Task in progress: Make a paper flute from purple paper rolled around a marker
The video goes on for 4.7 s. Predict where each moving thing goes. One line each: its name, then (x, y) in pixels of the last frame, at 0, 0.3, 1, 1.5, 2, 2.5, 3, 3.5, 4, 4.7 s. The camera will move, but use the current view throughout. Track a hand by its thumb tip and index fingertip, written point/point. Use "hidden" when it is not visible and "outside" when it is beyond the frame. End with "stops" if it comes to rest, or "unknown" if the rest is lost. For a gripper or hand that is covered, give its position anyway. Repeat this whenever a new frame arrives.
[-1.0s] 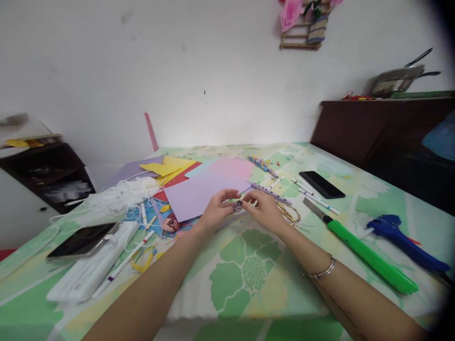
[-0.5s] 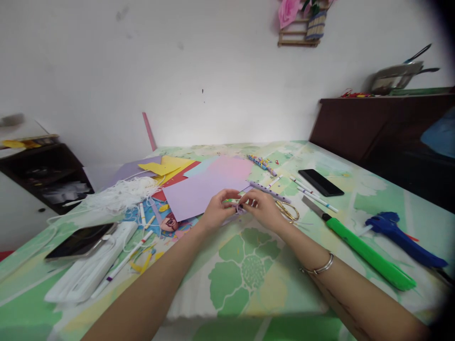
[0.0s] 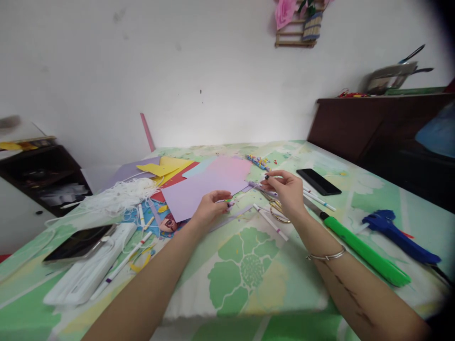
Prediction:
narrow purple paper strip: (247, 189) (258, 184) (277, 176) (243, 196) (241, 196) (233, 190) (233, 193) (239, 192) stops
white marker with purple band: (271, 223) (271, 223) (271, 223) (271, 223) (271, 224) (272, 224) (255, 200) (244, 208) (243, 203) (242, 203)
left hand: (230, 207)/(231, 196) (228, 208)/(230, 194) (218, 194)/(216, 185) (241, 201)/(243, 198) (237, 200)/(238, 200) (222, 186)/(221, 186) (223, 185)/(219, 186) (237, 201)/(231, 196) (238, 200)/(237, 199) (238, 205)/(240, 204)
right hand: (267, 179)/(267, 176) (287, 168)/(288, 167) (289, 166)/(292, 163) (239, 205)/(240, 190) (238, 207)/(239, 191) (260, 207)/(264, 207) (259, 204)/(258, 204) (245, 211)/(245, 209) (248, 206)/(249, 206) (247, 202)/(246, 206)

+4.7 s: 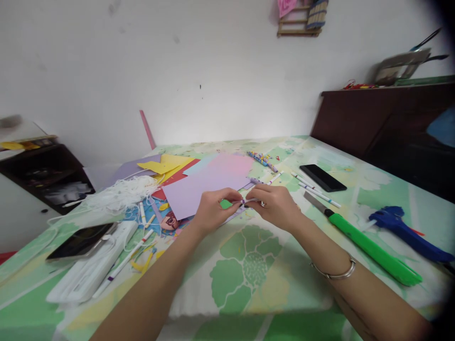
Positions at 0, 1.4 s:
white marker with purple band: (244, 201) (247, 179)
left hand: (240, 203)/(242, 201) (237, 197)/(229, 190)
right hand: (250, 200)/(249, 203) (240, 203)/(240, 205)

